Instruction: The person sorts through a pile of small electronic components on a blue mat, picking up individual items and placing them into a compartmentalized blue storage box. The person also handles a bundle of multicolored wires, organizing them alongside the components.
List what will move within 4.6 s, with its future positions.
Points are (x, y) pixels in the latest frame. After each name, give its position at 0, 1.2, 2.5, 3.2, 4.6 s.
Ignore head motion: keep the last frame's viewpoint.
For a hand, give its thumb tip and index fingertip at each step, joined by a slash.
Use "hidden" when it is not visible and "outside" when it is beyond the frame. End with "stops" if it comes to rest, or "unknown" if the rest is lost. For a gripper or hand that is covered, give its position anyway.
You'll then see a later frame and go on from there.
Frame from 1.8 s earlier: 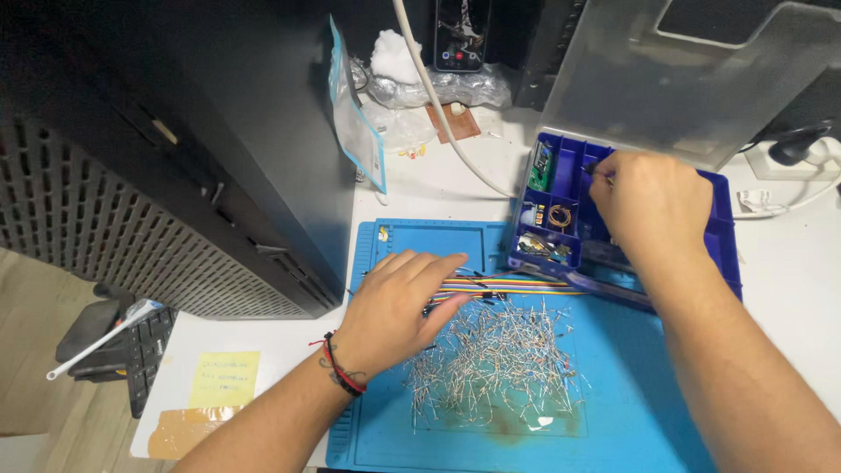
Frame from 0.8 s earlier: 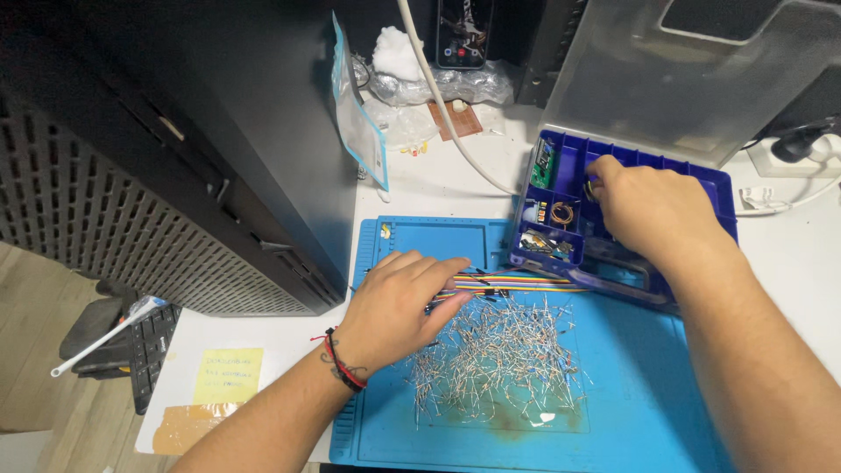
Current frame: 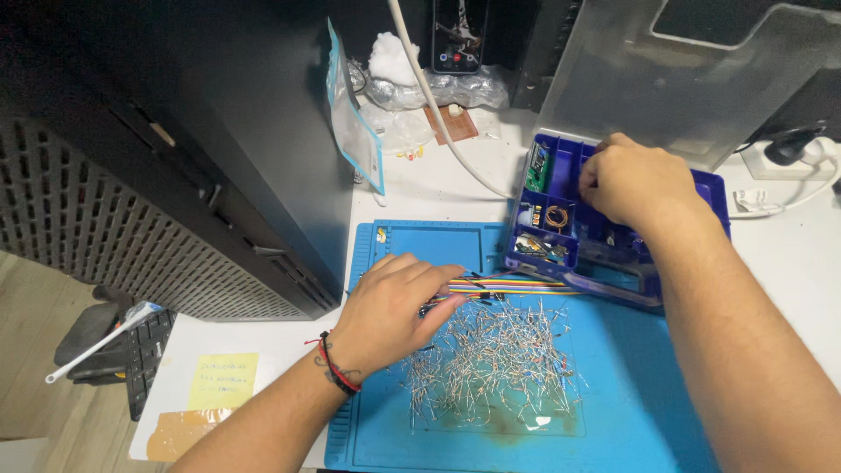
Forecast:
small component with silver leads: hidden hidden hidden (512, 322) (497, 338)
left hand: (461, 303)/(461, 273) (482, 348)/(483, 310) (496, 388)/(501, 342) (493, 343)/(492, 312) (492, 335)/(494, 335)
right hand: (593, 192)/(586, 208) (529, 324)/(525, 311) (537, 328)/(519, 309) (521, 330)/(520, 324) (499, 344)/(506, 339)

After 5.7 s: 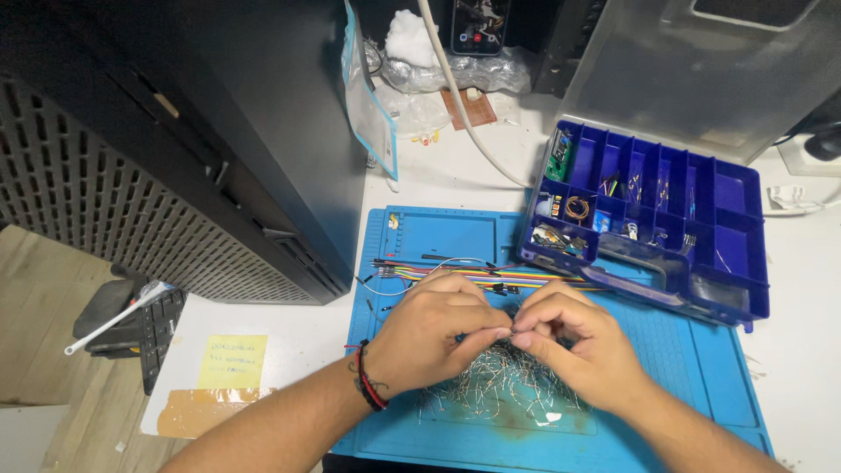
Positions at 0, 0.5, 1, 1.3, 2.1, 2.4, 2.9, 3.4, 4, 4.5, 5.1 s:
small component with silver leads: (511, 331) (515, 321) (516, 326) (516, 327) (513, 327) (517, 323) (521, 321) (519, 327) (517, 332) (518, 336) (610, 264)
left hand: (504, 332)/(511, 334) (506, 324)/(510, 324) (509, 327)/(513, 329) (506, 327)/(513, 329) (507, 331)/(511, 326) (509, 332)/(509, 323) (507, 322)/(503, 322) (512, 335)/(514, 324) (510, 338)/(517, 323) (507, 331)/(515, 331) (486, 299)/(486, 299)
right hand: (517, 338)/(517, 333) outside/(735, 350) (524, 331)/(520, 324) (531, 324)/(525, 326) (520, 332)/(520, 326) (527, 328)/(527, 324) (521, 331)/(527, 324) (524, 331)/(525, 327) (524, 336)/(524, 334) (522, 337)/(526, 336) (617, 272)/(623, 262)

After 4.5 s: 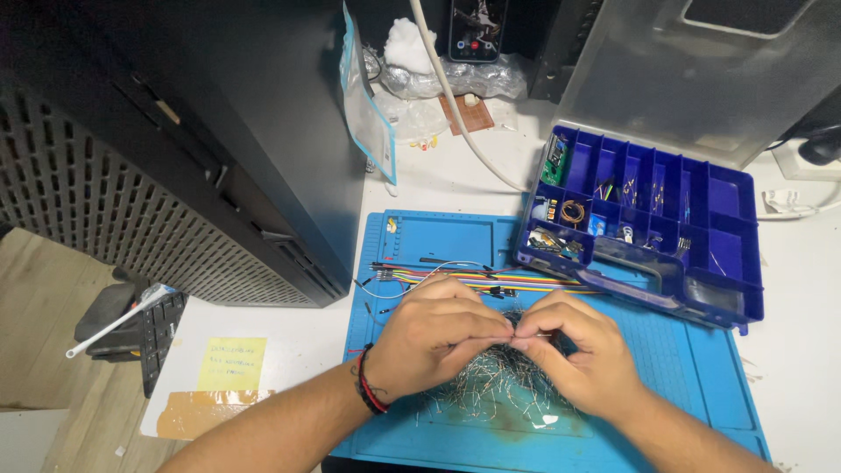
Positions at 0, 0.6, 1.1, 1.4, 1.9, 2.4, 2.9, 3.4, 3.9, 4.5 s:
small component with silver leads: (513, 338) (604, 268) (634, 195) hidden hidden hidden hidden hidden hidden hidden
left hand: (502, 333)/(509, 333) (480, 302)/(480, 302) (474, 295)/(478, 282) (442, 271)/(463, 257) (483, 322)/(498, 294) (491, 323)/(496, 296) (466, 289)/(481, 276) (469, 300)/(482, 284) (475, 308)/(484, 293) (508, 314)/(510, 303)
right hand: (517, 339)/(521, 338) (610, 275)/(616, 266) (641, 204)/(649, 187) (525, 329)/(532, 307) (527, 315)/(525, 302) (549, 320)/(528, 299) (534, 313)/(528, 301) (524, 328)/(525, 313) (529, 324)/(530, 310) (540, 320)/(535, 309)

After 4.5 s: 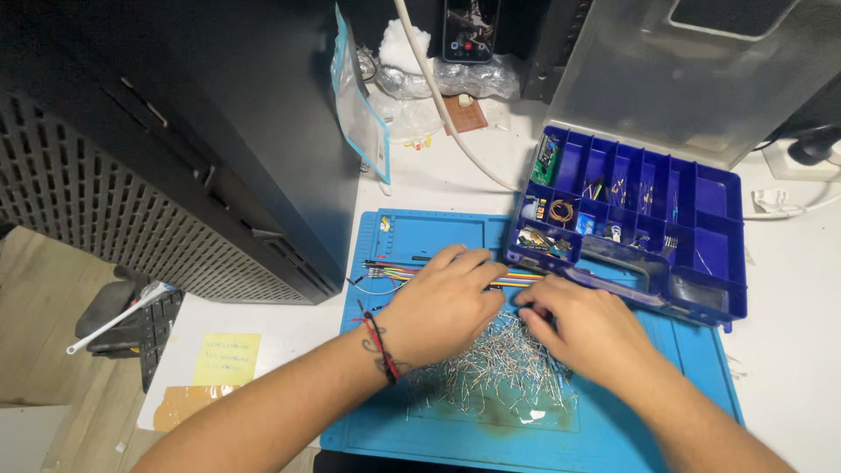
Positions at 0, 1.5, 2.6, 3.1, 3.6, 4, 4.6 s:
small blue resistor: (516, 306) (515, 302) (513, 297) (512, 290) (679, 205) hidden hidden
left hand: (496, 310)/(498, 299) (506, 303)/(512, 301) (505, 298)/(513, 293) (503, 294)/(513, 285) (492, 278)/(497, 262) (425, 226)/(427, 215) (365, 303)/(380, 314)
right hand: (528, 317)/(523, 305) (522, 308)/(521, 302) (521, 299)/(521, 293) (523, 292)/(519, 286) (688, 201)/(699, 196) (661, 209)/(713, 153) (554, 284)/(561, 282)

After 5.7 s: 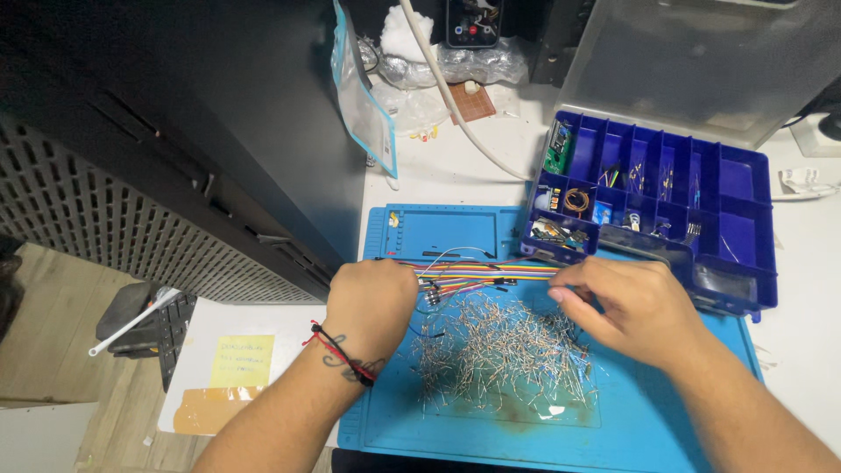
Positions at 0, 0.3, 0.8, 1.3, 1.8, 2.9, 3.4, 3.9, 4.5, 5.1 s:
thin red wire: hidden hidden (484, 277) (540, 299) (540, 289) (533, 303) (535, 299) (536, 299) (534, 299) (532, 289)
left hand: (375, 304)/(392, 311) (397, 293)/(400, 296) (479, 278)/(474, 281) (529, 304)/(537, 295) (527, 307)/(542, 278) (520, 298)/(529, 298) (523, 305)/(533, 301) (520, 301)/(527, 286) (535, 318)/(542, 289) (523, 297)/(532, 283)
right hand: (558, 292)/(559, 291) (557, 294)/(556, 289) (546, 300)/(546, 279) (546, 297)/(540, 285) (542, 304)/(534, 308) (532, 304)/(534, 305) (546, 300)/(536, 285) (552, 294)/(543, 292) (546, 292)/(540, 287) (545, 290)/(536, 284)

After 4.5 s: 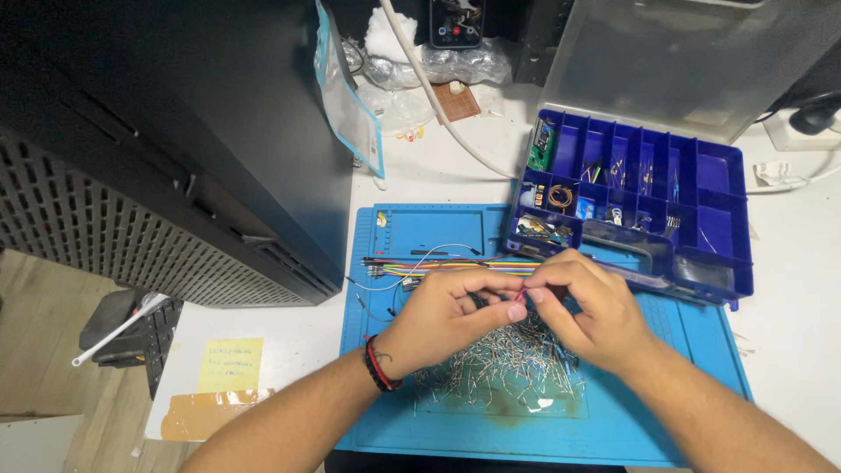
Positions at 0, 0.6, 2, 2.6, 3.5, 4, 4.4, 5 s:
thin red wire: (520, 294) (518, 284) (520, 293) (514, 290) (585, 218) (555, 201) (551, 203) (558, 198)
left hand: (521, 313)/(527, 284) (510, 292)/(518, 278) (508, 301)/(523, 286) (506, 293)/(517, 279) (490, 273)/(498, 258) (478, 261)/(487, 255) (468, 252)/(477, 246) (485, 285)/(483, 280)
right hand: (532, 287)/(526, 282) (531, 285)/(522, 279) (527, 291)/(521, 290) (522, 293)/(521, 287) (599, 220)/(597, 218) (568, 201)/(565, 190) (565, 207)/(566, 200) (523, 304)/(524, 301)

